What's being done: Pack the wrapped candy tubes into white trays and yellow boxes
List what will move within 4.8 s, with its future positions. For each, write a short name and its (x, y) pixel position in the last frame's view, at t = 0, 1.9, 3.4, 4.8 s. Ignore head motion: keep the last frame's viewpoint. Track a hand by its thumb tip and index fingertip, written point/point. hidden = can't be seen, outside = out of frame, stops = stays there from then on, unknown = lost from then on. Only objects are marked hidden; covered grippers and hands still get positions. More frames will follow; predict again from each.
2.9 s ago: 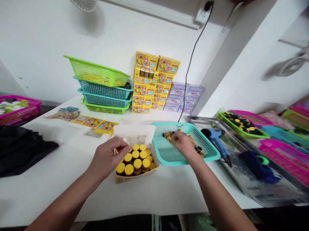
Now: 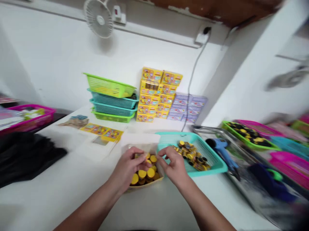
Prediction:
blue heat gun: (221, 150) (208, 168) (193, 144) hidden
right hand: (157, 157)/(158, 159) (207, 188)/(202, 182) (200, 160)/(204, 163) unknown

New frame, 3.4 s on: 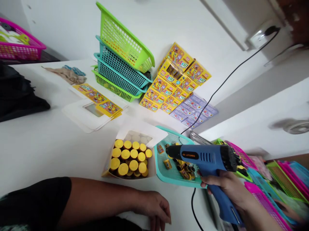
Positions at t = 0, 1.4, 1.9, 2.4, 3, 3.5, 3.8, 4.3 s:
blue heat gun: (205, 158) hidden hidden hidden (217, 161) (230, 172) (238, 179) (229, 171)

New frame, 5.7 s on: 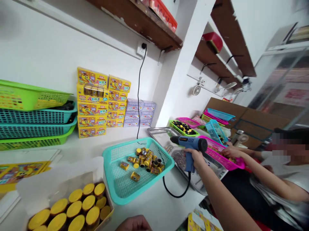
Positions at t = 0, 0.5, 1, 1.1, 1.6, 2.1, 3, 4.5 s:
yellow candy box with window lid: (70, 207) (70, 207) (70, 207) (70, 207) (67, 223) (67, 227) (62, 217) outside
blue heat gun: (190, 144) (184, 150) (179, 155) (178, 156) (150, 181) stops
yellow-capped candy tube: (135, 176) (135, 176) (135, 176) (135, 176) (134, 172) (102, 197) (99, 202) (99, 202)
yellow-capped candy tube: hidden hidden hidden hidden hidden hidden (135, 167) (105, 213)

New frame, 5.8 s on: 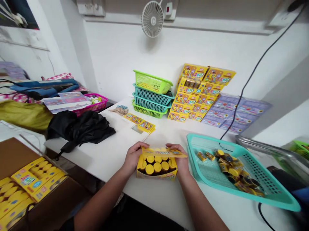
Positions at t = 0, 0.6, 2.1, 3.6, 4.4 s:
yellow candy box with window lid: (157, 163) (160, 169) (161, 166) (157, 161) (156, 159)
left hand: (146, 151)/(146, 149) (152, 184)/(152, 157) (155, 179)/(148, 145) (154, 164)/(150, 153) (154, 167)/(152, 152)
right hand: (173, 152)/(173, 152) (185, 181)/(177, 164) (180, 159)/(179, 159) (161, 163)/(160, 148) (162, 163)/(157, 152)

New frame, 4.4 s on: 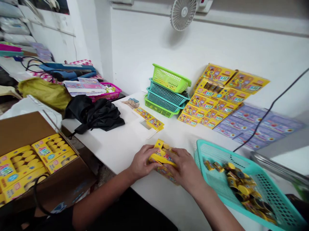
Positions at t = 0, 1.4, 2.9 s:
yellow candy box with window lid: (164, 158) (172, 162) (172, 161)
left hand: (161, 165)/(160, 150) (162, 169)/(161, 153) (168, 169)/(168, 168)
right hand: (168, 164)/(165, 151) (179, 176)/(182, 161) (180, 179)/(177, 172)

